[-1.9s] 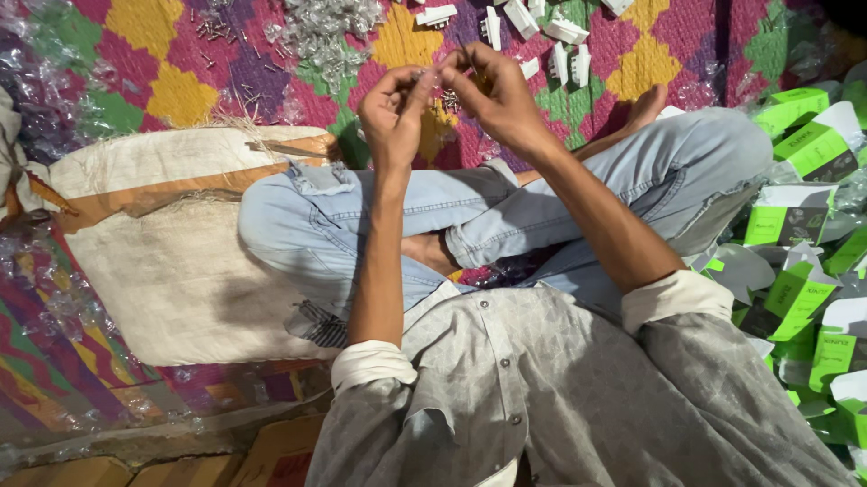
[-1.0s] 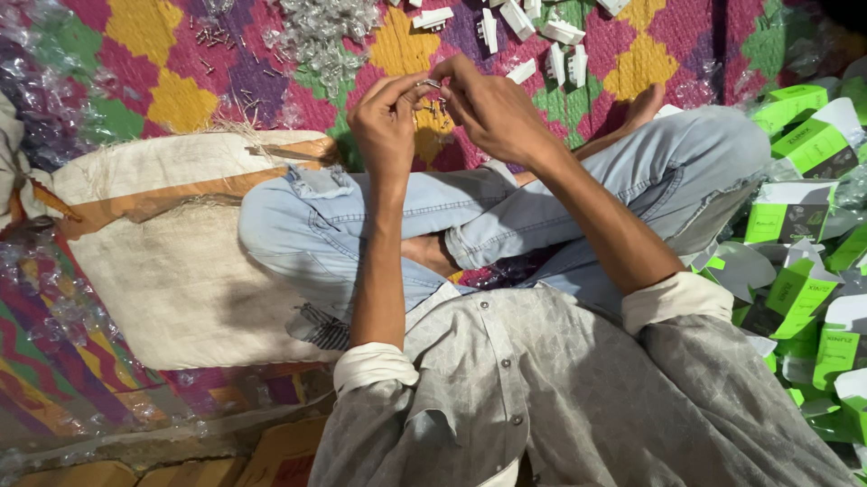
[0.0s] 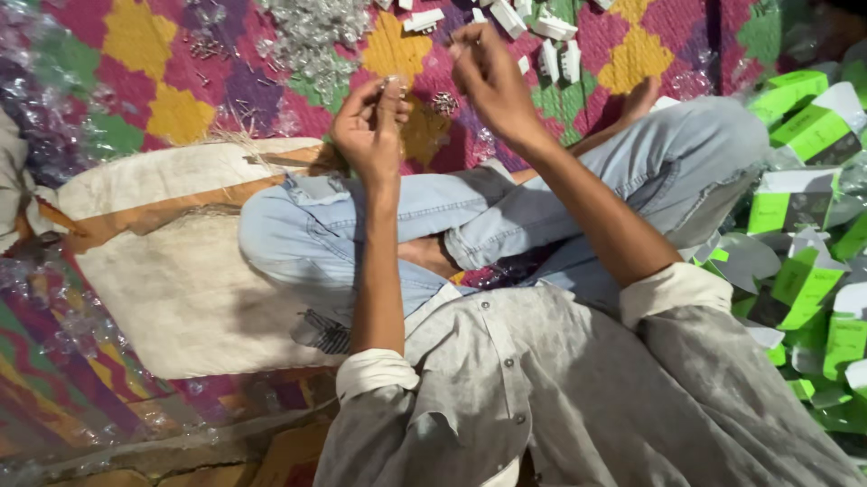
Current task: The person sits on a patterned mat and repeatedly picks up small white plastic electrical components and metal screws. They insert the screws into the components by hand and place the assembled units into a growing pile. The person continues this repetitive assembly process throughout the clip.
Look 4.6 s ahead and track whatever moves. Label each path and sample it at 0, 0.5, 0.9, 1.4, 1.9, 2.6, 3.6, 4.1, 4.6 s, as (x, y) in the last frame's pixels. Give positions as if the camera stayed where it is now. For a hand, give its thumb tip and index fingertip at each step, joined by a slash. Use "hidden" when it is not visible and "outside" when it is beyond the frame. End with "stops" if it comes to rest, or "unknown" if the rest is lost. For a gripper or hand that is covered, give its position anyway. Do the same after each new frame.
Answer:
small yellow-handled screwdriver: hidden (474, 77) (467, 77) (467, 88) (486, 87) (468, 88) (463, 85) (456, 88) (451, 94)
small clear plastic piece: (393, 84) (428, 81) (426, 92) (426, 94) (447, 86) (441, 101) (434, 103) stops
left hand: (392, 85)/(389, 76) (425, 91)/(422, 81) (417, 81)/(419, 78) (408, 85)/(418, 85) (447, 92)/(445, 87) (438, 106)/(437, 101) (431, 102)/(431, 107) (428, 100)/(432, 106) (422, 94)/(428, 109)
right hand: (453, 47)/(451, 41) (435, 80)/(433, 75) (434, 83)/(435, 82) (437, 86)/(437, 86) (460, 78)/(458, 79) (442, 99)/(438, 104) (449, 101)/(454, 98) (452, 96)/(456, 96) (444, 113)/(437, 95)

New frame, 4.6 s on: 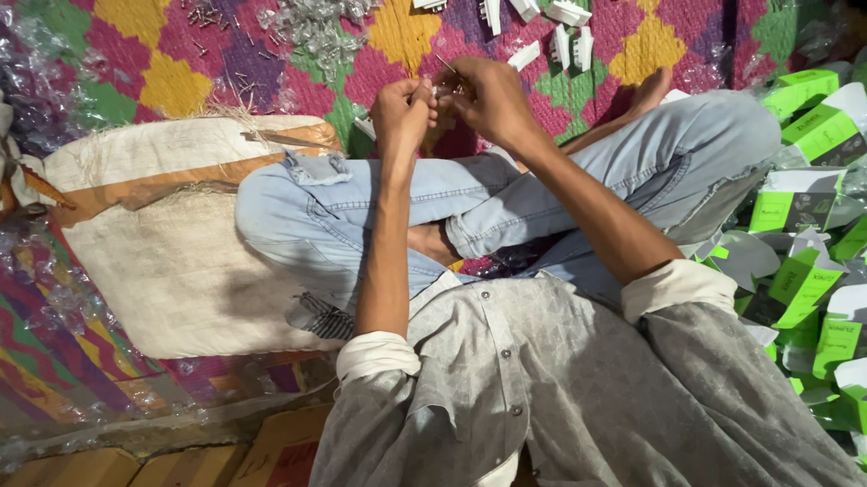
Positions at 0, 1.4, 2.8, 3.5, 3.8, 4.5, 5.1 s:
small yellow-handled screwdriver: (458, 77) (463, 71) (481, 67) (486, 61) (491, 61) (488, 49) (483, 46)
small clear plastic piece: (433, 89) (441, 88) (434, 75) (442, 69) (436, 78) hidden hidden
left hand: (427, 77)/(433, 93) (438, 89)/(435, 91) (430, 70)/(429, 74) (439, 76)/(423, 74) (428, 76)/(419, 73) (327, 63)/(273, 47) (370, 30)/(366, 25)
right hand: (450, 97)/(443, 77) (452, 89)/(458, 83) (446, 74)/(447, 76) (453, 65)/(452, 62) (461, 57)/(468, 51) (469, 51)/(473, 48) (462, 46)/(467, 55)

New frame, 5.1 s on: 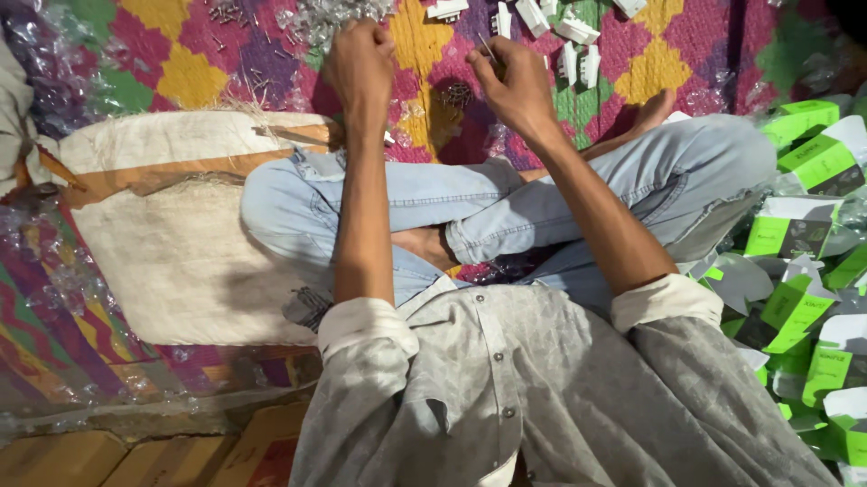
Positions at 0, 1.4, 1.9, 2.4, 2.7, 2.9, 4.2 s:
small yellow-handled screwdriver: (493, 58) (490, 66) (491, 66) (480, 76) (480, 72) (483, 70) hidden
small clear plastic piece: hidden (456, 67) (453, 68) (435, 81) (438, 75) (445, 72) (437, 68)
left hand: (384, 35)/(381, 31) (447, 78)/(443, 66) (447, 73)/(448, 67) (431, 76)/(440, 75) (428, 70)/(438, 76) (432, 67)/(439, 73) (439, 73)/(433, 56)
right hand: (473, 57)/(477, 66) (462, 67)/(466, 72) (460, 69)/(459, 63) (442, 88)/(443, 75) (448, 80)/(459, 75) stops

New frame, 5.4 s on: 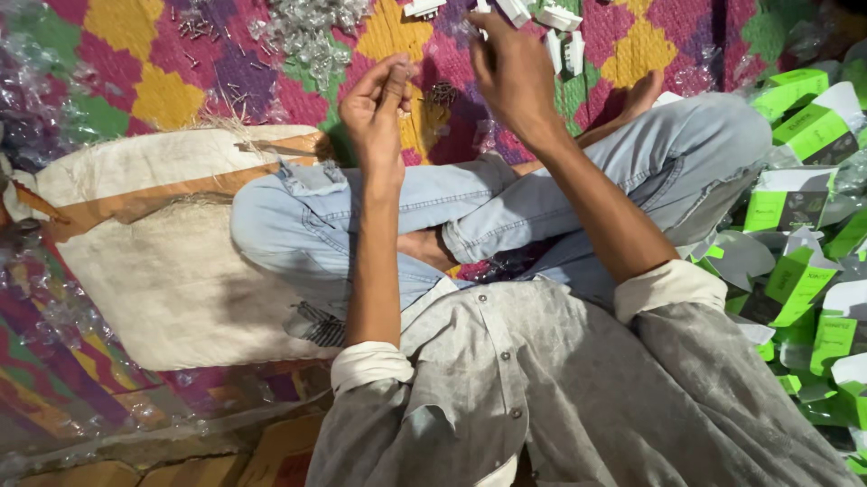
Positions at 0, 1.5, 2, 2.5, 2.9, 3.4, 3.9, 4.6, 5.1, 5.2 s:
small yellow-handled screwdriver: hidden (456, 80) (477, 68) (483, 45) (472, 54) (476, 38) (461, 66) (469, 68) hidden hidden
small clear plastic piece: (408, 68) (414, 81) (377, 67) hidden hidden hidden hidden hidden hidden hidden
small clear plastic piece: hidden hidden hidden hidden hidden (351, 36) (428, 77) (430, 71) (417, 69) (415, 64)
left hand: (400, 71)/(401, 56) (405, 81)/(402, 83) (377, 68)/(383, 72) (303, 75)/(265, 53) (347, 54)/(333, 33) (346, 30)/(350, 26) (421, 81)/(417, 71) (428, 79)/(424, 76) (409, 74)/(407, 73) (404, 72)/(404, 74)
right hand: (471, 44)/(472, 18) (423, 86)/(420, 90) (449, 77)/(452, 73) (472, 54)/(470, 53) (464, 62)/(465, 64) (463, 49)/(458, 44) (428, 99)/(429, 64) (441, 59)/(437, 75) (436, 64)/(434, 69) (435, 71)/(422, 61)

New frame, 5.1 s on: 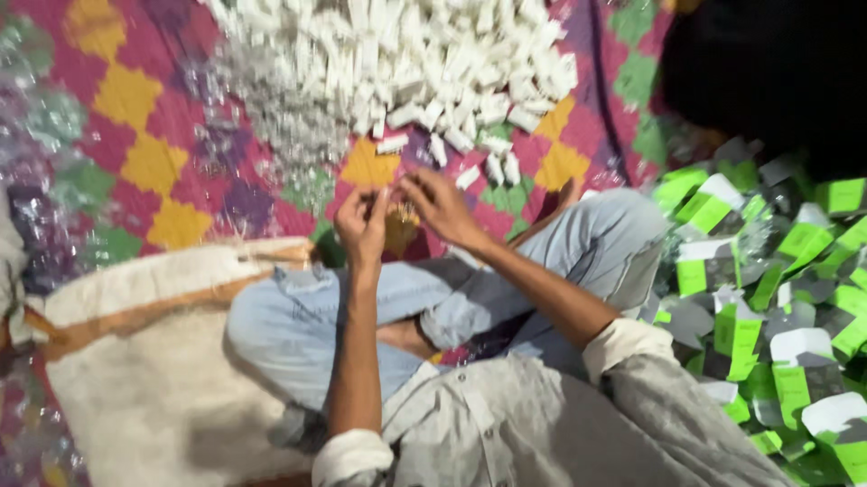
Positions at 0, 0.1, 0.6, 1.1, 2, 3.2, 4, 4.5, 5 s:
left hand: (384, 192)/(382, 191) (380, 191)/(380, 192) (380, 183)/(379, 179) (391, 187)/(386, 181) (385, 200)/(390, 194) (388, 191)/(388, 190) (405, 191)/(398, 186) stops
right hand: (405, 183)/(404, 187) (404, 188)/(394, 182) (401, 197)/(394, 188) (402, 202)/(406, 191) (412, 177)/(415, 176) (399, 202)/(394, 190) (408, 189)/(404, 186) stops

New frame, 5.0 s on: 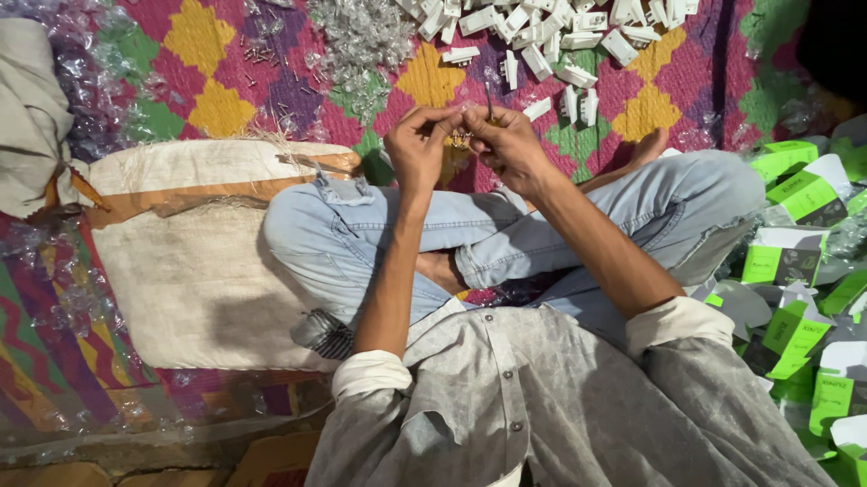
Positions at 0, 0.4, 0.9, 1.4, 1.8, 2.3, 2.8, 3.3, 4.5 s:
small yellow-handled screwdriver: (492, 115) (497, 114) (492, 118) (495, 119) (503, 114) (508, 92) (512, 70) (517, 73) (500, 111)
small clear plastic piece: (462, 112) (462, 109) (460, 114) (460, 115) (433, 109) hidden hidden hidden hidden
small clear plastic piece: hidden hidden hidden hidden hidden hidden hidden (384, 72) (462, 98)
left hand: (459, 114)/(454, 105) (457, 111)/(456, 106) (450, 112)/(450, 117) (450, 115)/(454, 114) (426, 106)/(434, 106) (372, 101)/(360, 86) (402, 85)/(389, 70) (382, 68)/(382, 69) (457, 109)/(456, 99)
right hand: (469, 113)/(463, 120) (469, 116)/(469, 121) (463, 123)/(461, 124) (462, 124)/(458, 121) (472, 115)/(473, 119) (495, 118)/(490, 112) (507, 75)/(492, 100) (501, 82)/(496, 97) (468, 106)/(470, 109)

